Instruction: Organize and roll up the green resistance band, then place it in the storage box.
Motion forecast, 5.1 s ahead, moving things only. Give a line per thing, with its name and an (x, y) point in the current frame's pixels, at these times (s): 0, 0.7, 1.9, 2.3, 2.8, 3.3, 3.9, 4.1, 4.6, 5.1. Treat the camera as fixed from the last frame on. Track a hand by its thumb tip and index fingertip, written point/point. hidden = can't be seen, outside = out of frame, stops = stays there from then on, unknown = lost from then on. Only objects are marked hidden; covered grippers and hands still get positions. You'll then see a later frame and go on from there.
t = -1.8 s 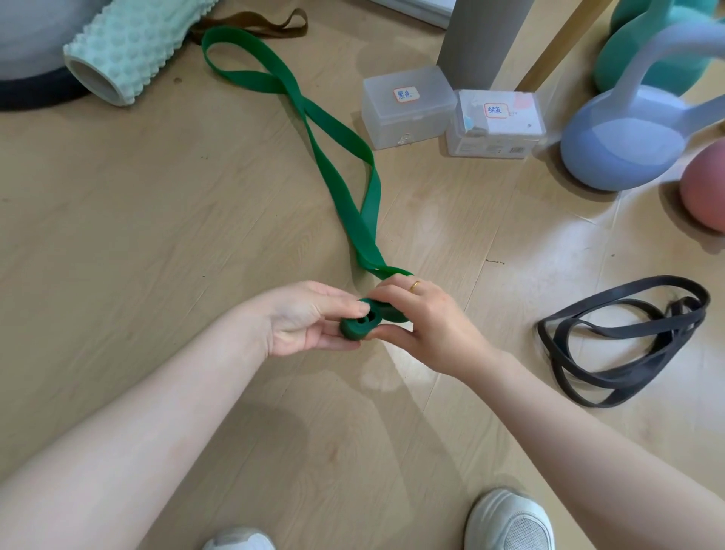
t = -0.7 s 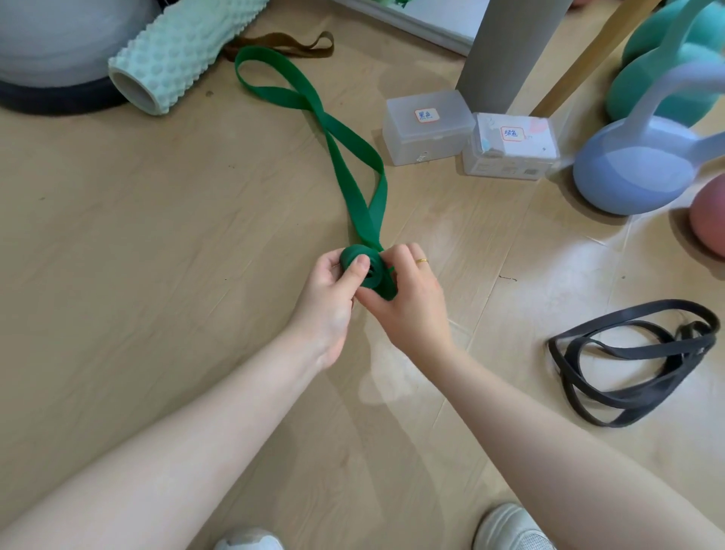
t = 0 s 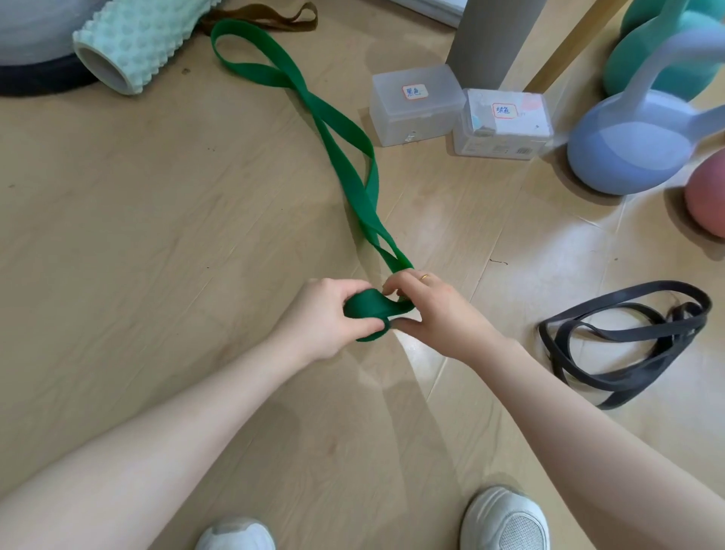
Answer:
green resistance band: (368, 301) (368, 270) (369, 241) (369, 217) (370, 292) (368, 280) (355, 292) (357, 281) (347, 254) (362, 274)
left hand: (386, 322)/(385, 305) (362, 280)/(369, 251) (368, 249)/(374, 217) (360, 228)/(365, 202) (377, 317)/(379, 291) (360, 308)/(378, 268) (354, 312)/(365, 283) (353, 294)/(353, 259) (339, 252)/(335, 225) (354, 285)/(360, 259)
right hand: (389, 319)/(388, 291) (379, 296)/(381, 266) (383, 256)/(380, 215) (377, 234)/(383, 208) (372, 309)/(367, 274) (381, 319)/(393, 291) (376, 310)/(365, 279) (373, 296)/(366, 262) (367, 264)/(371, 232) (375, 280)/(367, 264)

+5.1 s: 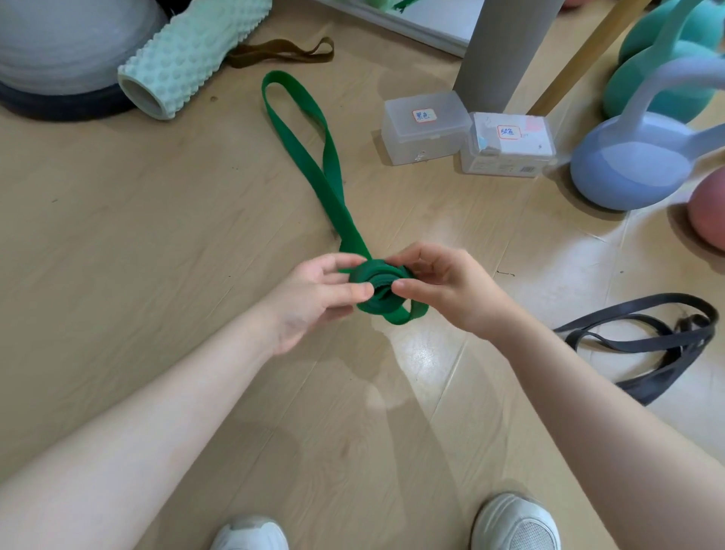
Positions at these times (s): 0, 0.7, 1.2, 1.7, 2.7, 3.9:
green resistance band: (377, 278) (365, 283) (366, 266) (378, 321) (402, 182) (383, 220)
left hand: (370, 288)/(375, 265) (363, 290)/(371, 270) (360, 262)/(370, 260) (380, 309)/(380, 298) (392, 188)/(393, 149) (372, 194)/(372, 170)
right hand: (389, 283)/(382, 268) (388, 312)/(394, 280) (380, 277)/(385, 263) (379, 323)/(374, 299) (413, 211)/(429, 178) (408, 203)/(402, 194)

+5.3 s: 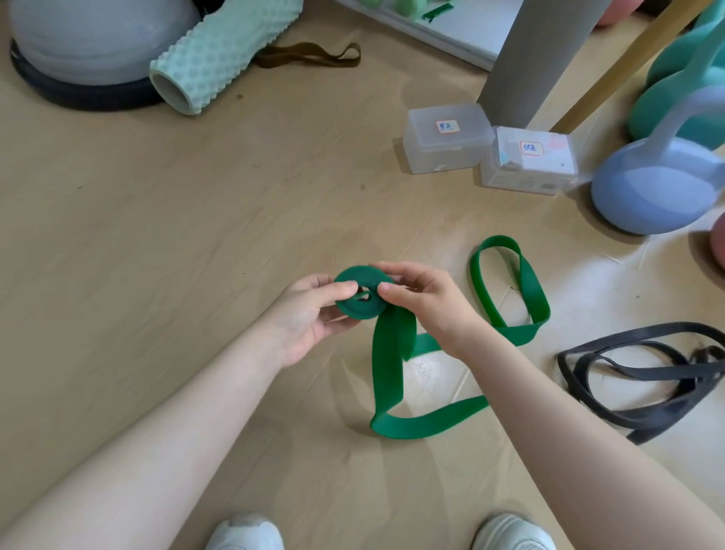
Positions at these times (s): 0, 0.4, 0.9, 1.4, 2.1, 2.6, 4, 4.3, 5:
green resistance band: (376, 306) (362, 352) (346, 311) (355, 329) (338, 337) (335, 322) (353, 376) (344, 344) (320, 331)
left hand: (356, 286)/(357, 281) (361, 327)/(364, 317) (327, 288)/(338, 277) (337, 317)/(345, 308) (346, 328)/(352, 308) (330, 294)/(338, 287) (363, 355)/(366, 335) (341, 327)/(339, 307) (309, 307)/(312, 294)
right hand: (376, 287)/(367, 268) (353, 337)/(364, 312) (355, 306)/(360, 285) (366, 315)/(351, 290) (366, 342)/(355, 308) (350, 312)/(339, 293) (357, 372)/(364, 336) (363, 348)/(364, 315) (362, 321)/(355, 327)

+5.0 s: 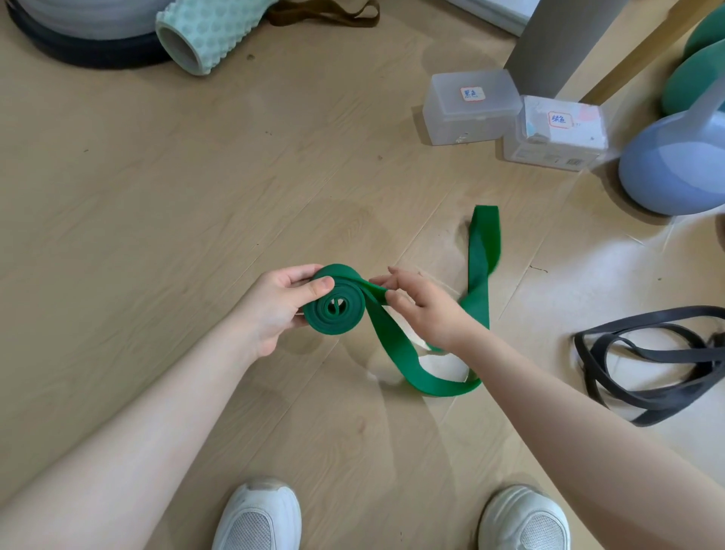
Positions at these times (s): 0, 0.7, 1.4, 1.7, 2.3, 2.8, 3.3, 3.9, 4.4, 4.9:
green resistance band: (342, 303) (349, 279) (392, 322) (392, 311) (382, 296) (386, 343) (362, 316) (354, 316) (371, 305) (379, 312)
left hand: (331, 278)/(335, 264) (332, 254)/(339, 251) (390, 311)/(392, 295) (386, 300)/(393, 285) (366, 281)/(374, 275) (386, 316)/(390, 293) (367, 306)/(374, 277) (349, 292)/(354, 277) (358, 295)/(365, 271) (374, 294)/(377, 275)
right hand: (384, 294)/(377, 300) (364, 278)/(371, 266) (388, 301)/(371, 283) (393, 302)/(397, 279) (405, 302)/(412, 286) (395, 336)/(392, 311) (391, 318)/(401, 292) (387, 299)/(378, 298) (386, 293)/(382, 272) (389, 304)/(391, 281)

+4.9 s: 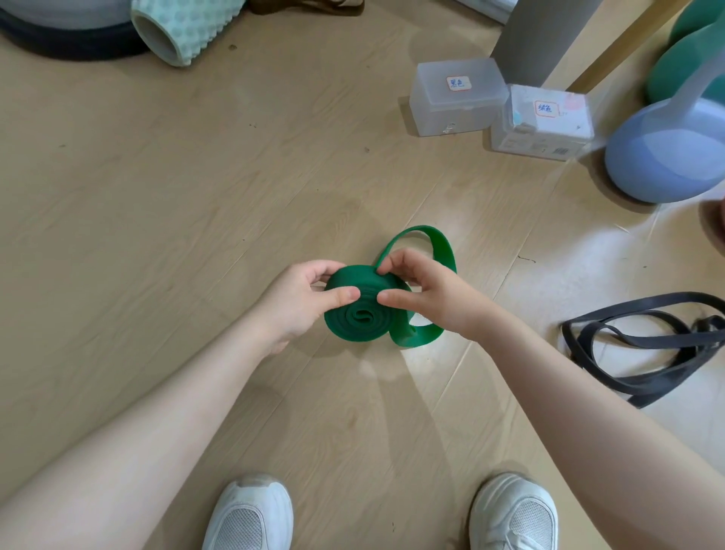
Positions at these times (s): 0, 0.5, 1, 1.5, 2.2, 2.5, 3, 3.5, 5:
green resistance band: (365, 305) (367, 281) (367, 340) (355, 345) (354, 319) (331, 301) (324, 298) (315, 286) (343, 304)
left hand: (359, 288)/(362, 269) (342, 268)/(349, 259) (358, 319)/(362, 305) (352, 339)/(355, 316) (372, 313)/(378, 279) (333, 280)/(333, 266) (309, 277)/(310, 267) (293, 260)/(288, 255) (337, 288)/(340, 267)
right hand: (374, 297)/(377, 274) (383, 275)/(386, 246) (371, 311)/(364, 297) (370, 345)/(360, 311) (362, 315)/(378, 254) (380, 254)/(375, 244) (423, 241)/(414, 251) (529, 245)/(517, 273) (438, 276)/(434, 264)

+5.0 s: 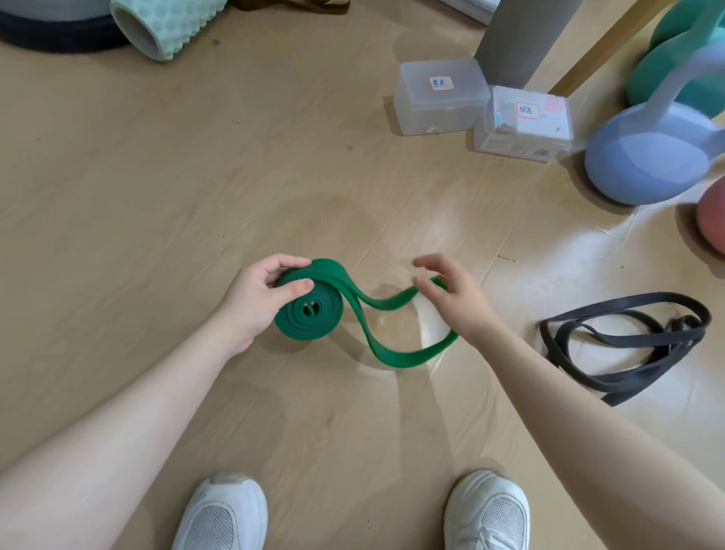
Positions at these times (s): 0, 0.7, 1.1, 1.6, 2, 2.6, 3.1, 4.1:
green resistance band: (317, 301) (324, 297) (316, 311) (324, 299) (349, 314) (353, 302) (359, 300) (364, 335)
left hand: (311, 284)/(314, 263) (336, 291)/(342, 244) (328, 297)/(333, 267) (325, 281)/(321, 256) (350, 306)/(348, 278) (338, 295)/(336, 270) (350, 288)/(351, 265) (357, 319)/(358, 300)
right hand: (413, 274)/(411, 262) (350, 289)/(351, 254) (342, 301)/(337, 271) (342, 289)/(340, 267) (352, 304)/(349, 266) (370, 291)/(376, 277) (376, 288)/(376, 267) (368, 306)/(368, 290)

